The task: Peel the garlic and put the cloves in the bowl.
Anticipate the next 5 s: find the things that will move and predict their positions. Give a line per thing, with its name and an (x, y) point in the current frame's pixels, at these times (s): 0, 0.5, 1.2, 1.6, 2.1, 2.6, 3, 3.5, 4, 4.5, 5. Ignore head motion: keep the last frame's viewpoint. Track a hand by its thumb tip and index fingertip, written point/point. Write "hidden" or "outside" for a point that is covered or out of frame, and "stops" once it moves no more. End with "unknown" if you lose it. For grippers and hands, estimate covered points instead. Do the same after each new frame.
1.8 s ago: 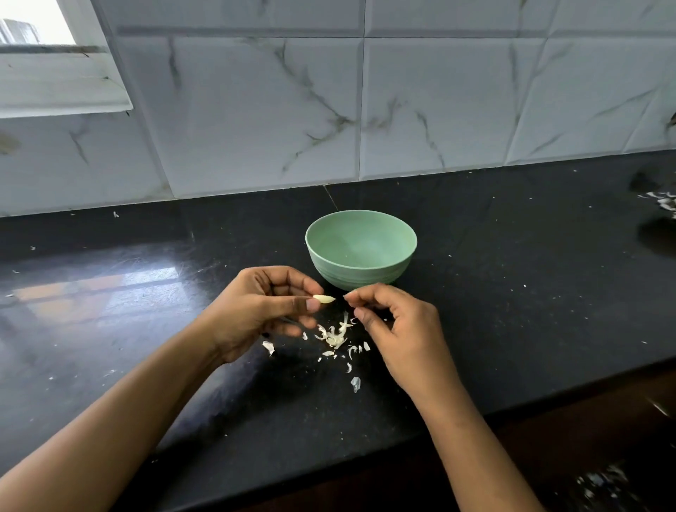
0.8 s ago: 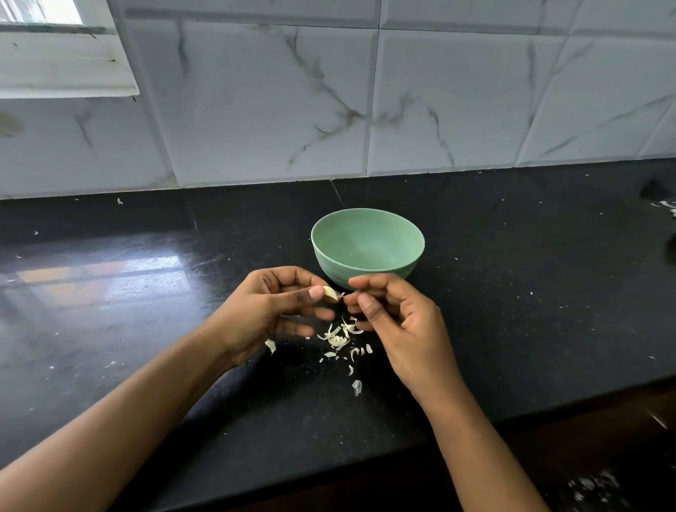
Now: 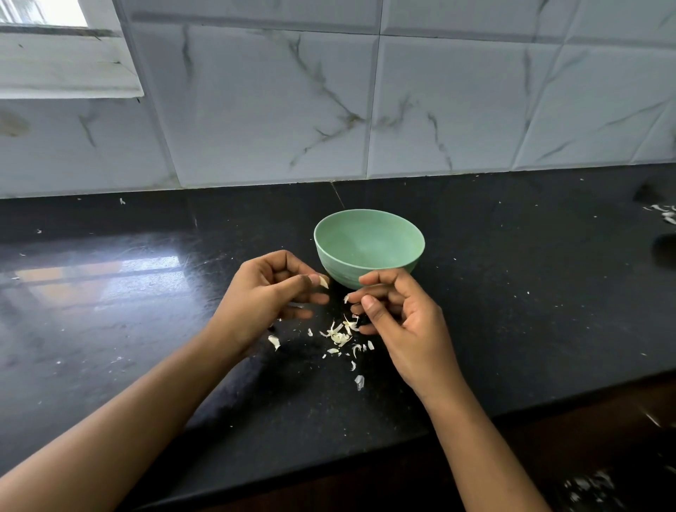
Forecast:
plump pale garlic clove: (323, 282) (353, 303) (381, 285) (366, 297) (351, 301) (351, 304) (353, 308) (354, 304) (351, 308) (353, 314) (371, 288)
left hand: (318, 278)/(314, 280) (347, 307)/(341, 303) (325, 285)/(325, 278) (337, 308)/(347, 280) (349, 304)/(361, 291) (342, 279)/(345, 315) (356, 305)/(354, 328) (358, 317)/(363, 318) (351, 309)/(336, 324) (348, 320)/(349, 328) (308, 227)/(311, 257)
right hand: (362, 298)/(358, 284) (342, 308)/(342, 286) (373, 291)/(366, 284) (361, 300)/(356, 268) (348, 306)/(353, 302) (352, 313)/(356, 301) (352, 317)/(352, 303) (361, 313)/(362, 300) (344, 325)/(349, 304) (339, 328)/(343, 313) (372, 294)/(377, 281)

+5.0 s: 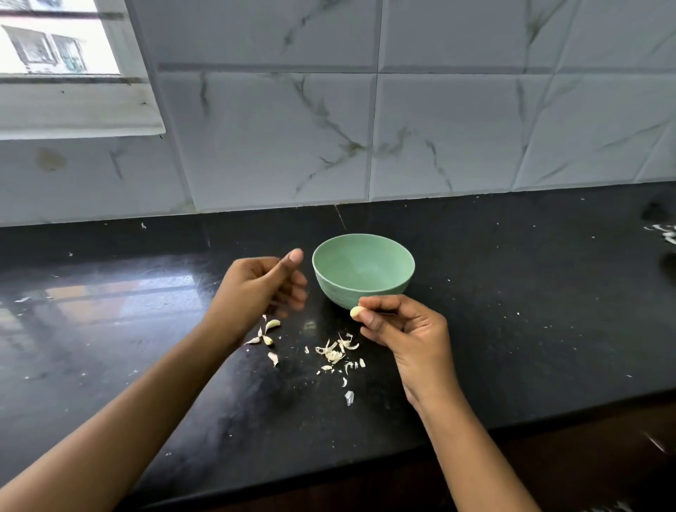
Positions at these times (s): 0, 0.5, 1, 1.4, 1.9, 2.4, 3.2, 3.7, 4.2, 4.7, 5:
plump pale garlic clove: (357, 311) (389, 269) (349, 308) hidden hidden hidden hidden hidden hidden hidden hidden
slender garlic clove: (272, 324) (272, 324) (272, 324) (272, 324) (272, 324) (286, 334) (297, 319) (375, 349) (350, 337) (319, 319) (317, 321)
left hand: (302, 255)/(306, 281) (318, 284)/(328, 245) (322, 283)/(334, 240) (331, 250)/(320, 232) (252, 323)/(260, 308) (263, 315)/(276, 304) (295, 315)/(284, 299) (325, 354)/(328, 345) (333, 356)/(344, 332) (321, 326)/(321, 309) (318, 325)/(321, 310)
right hand: (359, 317)/(363, 305) (392, 270)/(393, 258) (387, 270)/(379, 266) (367, 300)/(362, 292) (273, 311)/(263, 302) (285, 331)/(283, 324) (295, 325)/(289, 316) (373, 344)/(371, 343) (353, 335)/(352, 336) (321, 323)/(313, 325) (320, 325)/(312, 328)

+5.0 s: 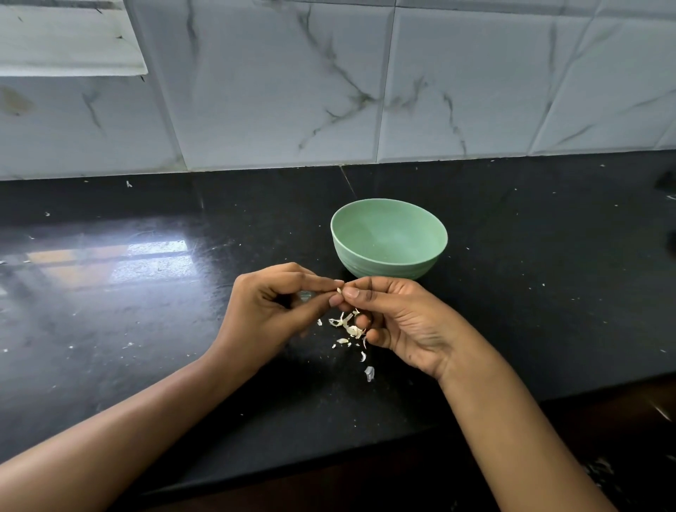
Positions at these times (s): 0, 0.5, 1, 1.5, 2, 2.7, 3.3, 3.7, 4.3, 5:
left hand: (341, 295)/(342, 278) (345, 301)/(344, 289) (337, 291)/(333, 283) (341, 296)/(336, 292) (339, 295)/(336, 297) (340, 291)/(337, 292) (339, 292)/(331, 297) (341, 293)/(334, 299) stops
right hand: (339, 296)/(331, 298) (345, 302)/(333, 311) (336, 287)/(338, 294) (342, 287)/(345, 305) (345, 289)/(336, 306) (344, 289)/(337, 266) (344, 285)/(342, 275) (341, 290)/(341, 284) (340, 292)/(342, 287) (347, 288)/(343, 289)

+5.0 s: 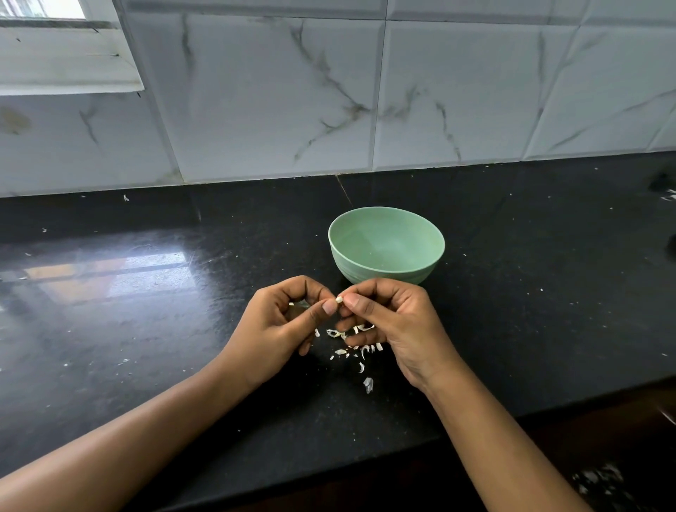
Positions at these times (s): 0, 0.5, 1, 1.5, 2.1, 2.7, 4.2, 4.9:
left hand: (336, 303)/(333, 312) (339, 311)/(334, 305) (343, 313)/(338, 314) (343, 311)/(336, 315) (343, 316)/(340, 320) (341, 305)/(337, 310) stops
right hand: (343, 299)/(339, 299) (343, 302)/(341, 307) (342, 306)/(343, 313) (345, 305)/(342, 311) (344, 305)/(341, 317) (350, 306)/(344, 294) (347, 305)/(349, 305) (346, 304)/(341, 305)

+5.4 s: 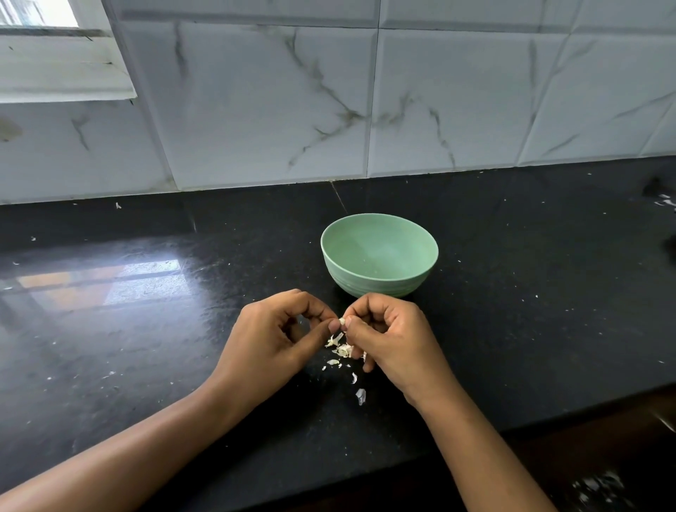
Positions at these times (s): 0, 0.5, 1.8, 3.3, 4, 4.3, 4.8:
slender garlic clove: (341, 321) (341, 321) (343, 322) (340, 315) (334, 309) stops
left hand: (341, 323)/(335, 318) (339, 324)/(340, 320) (345, 327)/(344, 311) (336, 319)/(335, 317) (335, 311)/(331, 321) (333, 309)/(330, 323) (331, 305)/(328, 319)
right hand: (342, 321)/(342, 329) (340, 320)/(342, 329) (332, 330)/(344, 331) (340, 311)/(339, 320) (332, 312)/(329, 308) (333, 312)/(332, 309) (340, 310)/(338, 300)

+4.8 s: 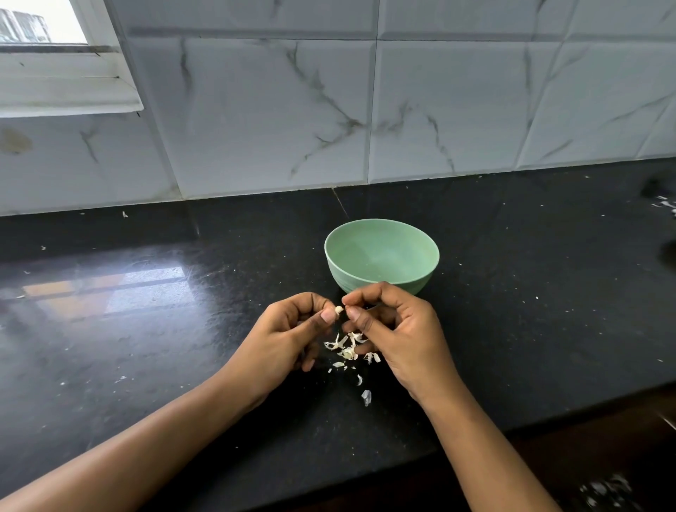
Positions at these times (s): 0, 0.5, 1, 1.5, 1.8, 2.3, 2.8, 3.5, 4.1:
left hand: (336, 309)/(333, 322) (337, 312)/(335, 325) (336, 310)/(337, 323) (342, 333)/(349, 307) (343, 333)/(331, 320) (344, 330)/(333, 322) (316, 314)/(342, 306) (338, 318)/(339, 319) (337, 302)/(328, 329)
right hand: (345, 313)/(343, 303) (338, 320)/(340, 315) (340, 313)/(345, 314) (347, 308)/(347, 312) (347, 308)/(351, 313) (350, 308)/(353, 314) (350, 310)/(352, 315) (341, 318)/(340, 329) (333, 323)/(334, 312)

